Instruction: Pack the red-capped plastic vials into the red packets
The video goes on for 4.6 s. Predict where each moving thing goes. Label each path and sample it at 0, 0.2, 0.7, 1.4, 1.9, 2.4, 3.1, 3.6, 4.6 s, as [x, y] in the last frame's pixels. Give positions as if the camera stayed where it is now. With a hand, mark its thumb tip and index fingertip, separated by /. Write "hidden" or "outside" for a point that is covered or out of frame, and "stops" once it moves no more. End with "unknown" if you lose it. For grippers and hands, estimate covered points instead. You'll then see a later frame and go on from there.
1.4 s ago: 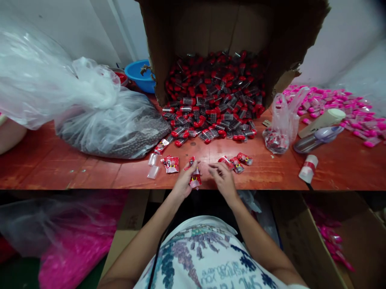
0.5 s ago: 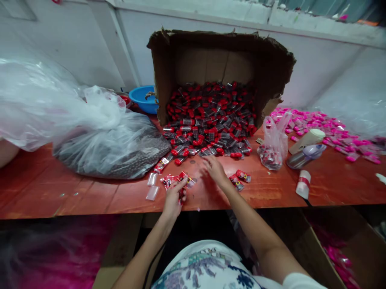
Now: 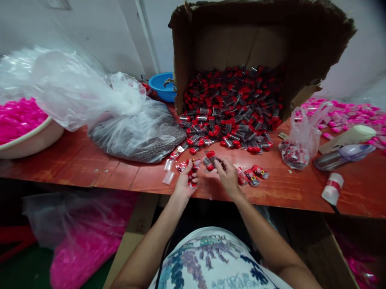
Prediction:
stack of red packets: [192, 174] [197, 175] [199, 171] [200, 166] [204, 167] [209, 172] [206, 182] [197, 182] [198, 179]
red-capped plastic vial: [209, 164] [211, 167] [215, 172] [216, 174] [218, 178] [221, 177] [254, 171] hidden hidden
red-capped plastic vial: hidden hidden hidden hidden hidden [209, 163] [209, 163] [209, 163] [212, 180]
left hand: [193, 161]/[193, 165] [198, 161]/[197, 166] [204, 164]/[201, 167] [210, 169]/[203, 170] [216, 174]/[210, 174] [218, 177]/[213, 178] [213, 180]/[209, 167] [201, 176]/[197, 173] [200, 169]/[197, 170]
right hand: [218, 161]/[215, 157] [217, 172]/[213, 166] [220, 173]/[216, 169] [221, 179]/[217, 170] [222, 177]/[218, 171] [219, 185]/[220, 168] [246, 173]/[247, 167] [210, 175]/[204, 169] [208, 183]/[208, 176]

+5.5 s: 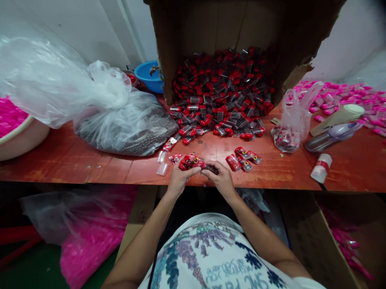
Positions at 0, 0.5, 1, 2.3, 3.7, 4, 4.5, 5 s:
stack of red packets: [188, 163] [189, 161] [189, 161] [194, 160] [194, 169] [192, 165] [177, 165] [176, 165]
red-capped plastic vial: [209, 168] [208, 167] [209, 168] [209, 166] [225, 161] hidden hidden hidden
left hand: [201, 169]/[195, 158] [202, 168]/[197, 157] [202, 165]/[194, 154] [205, 166]/[199, 159] [200, 162]/[199, 159] [197, 160]/[194, 157] [181, 159]/[178, 158] [178, 158]/[176, 157]
right hand: [203, 172]/[204, 164] [205, 173]/[204, 160] [206, 173]/[205, 161] [208, 173]/[209, 164] [226, 167]/[225, 158] [204, 166]/[203, 160] [193, 142]/[187, 138] [201, 146]/[201, 141]

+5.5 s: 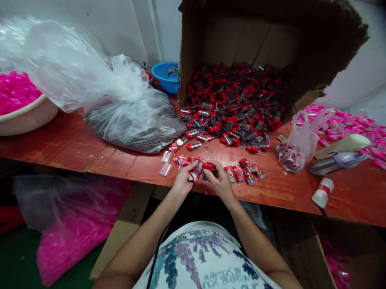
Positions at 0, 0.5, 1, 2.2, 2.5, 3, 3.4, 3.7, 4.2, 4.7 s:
stack of red packets: [194, 170] [194, 164] [195, 165] [197, 162] [201, 162] [205, 168] [201, 172] [202, 171] [179, 166] [182, 168]
red-capped plastic vial: [209, 169] [208, 172] [211, 172] [217, 174] [218, 172] [215, 173] [247, 167] hidden hidden hidden
red-capped plastic vial: [194, 146] [194, 146] [194, 146] [194, 146] [194, 146] [194, 146] [194, 146] [194, 146] [193, 146] [204, 163]
left hand: [198, 162]/[197, 162] [203, 164]/[198, 162] [208, 169]/[203, 160] [211, 169]/[204, 164] [213, 171]/[206, 165] [217, 177]/[212, 168] [206, 168]/[205, 161] [205, 167]/[202, 162] [182, 161]/[180, 159] [184, 159]/[181, 159]
right hand: [206, 171]/[206, 163] [205, 175]/[209, 168] [208, 176]/[210, 170] [213, 177]/[216, 169] [214, 175]/[216, 165] [214, 180]/[215, 166] [247, 171]/[249, 164] [215, 172]/[214, 164] [197, 151]/[190, 145] [204, 168]/[202, 160]

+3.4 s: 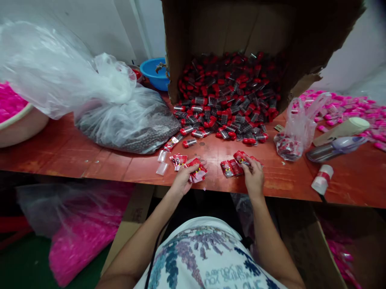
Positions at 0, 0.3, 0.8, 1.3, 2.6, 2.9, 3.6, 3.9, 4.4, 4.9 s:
stack of red packets: [196, 169] [197, 168] [174, 165] [177, 166] [184, 164] [186, 162] [196, 165] [203, 169] [201, 170] [182, 163]
red-capped plastic vial: [189, 143] [189, 143] [188, 143] [199, 160] [202, 170] [203, 170] [208, 169] [210, 168] hidden hidden
left hand: [201, 165]/[200, 158] [200, 164]/[196, 159] [176, 159]/[174, 157] [178, 157]/[176, 157] [191, 159]/[186, 158] [196, 164]/[189, 157] [205, 168]/[200, 163] [211, 170]/[208, 164] [207, 165]/[204, 161] [185, 156]/[183, 156]
right hand: [243, 164]/[245, 157] [210, 168]/[208, 160] [192, 148]/[185, 143] [199, 165]/[197, 157] [202, 175]/[201, 164] [203, 175]/[202, 165] unknown

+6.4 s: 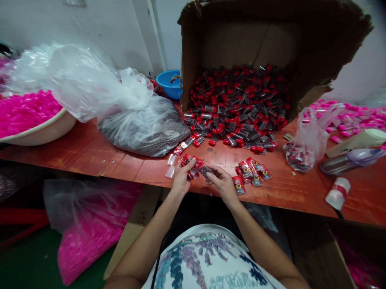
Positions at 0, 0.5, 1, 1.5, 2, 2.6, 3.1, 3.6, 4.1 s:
stack of red packets: [192, 166] [193, 162] [194, 165] [199, 163] [201, 165] [202, 164] [207, 169] [207, 172] [221, 179]
red-capped plastic vial: [206, 172] [208, 172] [210, 172] [213, 173] [214, 175] [215, 173] [216, 170] [214, 172] [230, 177]
left hand: [197, 160]/[192, 159] [205, 166]/[197, 160] [206, 169]/[200, 159] [209, 170]/[202, 157] [212, 172]/[204, 157] [214, 170]/[209, 164] [219, 173]/[215, 169] [218, 175]/[213, 172] [229, 180]/[225, 176]
right hand: [208, 174]/[207, 166] [213, 177]/[211, 168] [214, 179]/[212, 171] [217, 180]/[216, 172] [219, 181]/[219, 173] [220, 177]/[219, 171] [222, 177]/[220, 172] [219, 178]/[219, 169] [233, 181]/[232, 177]

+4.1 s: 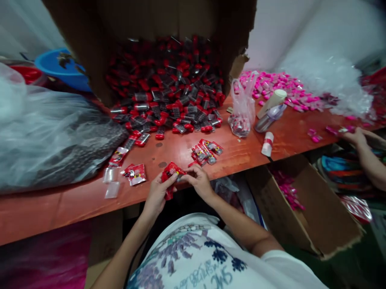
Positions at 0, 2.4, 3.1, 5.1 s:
stack of red packets: [170, 178] [186, 170] [237, 176] [172, 209]
bunch of filled red packets: [205, 153] [205, 153] [246, 174] hidden
left hand: [177, 176]/[175, 172] [200, 176]/[181, 155] [238, 187]/[241, 165] [179, 213]/[182, 209]
right hand: [182, 174]/[183, 169] [229, 154]/[226, 145] [247, 178]/[248, 164] unknown

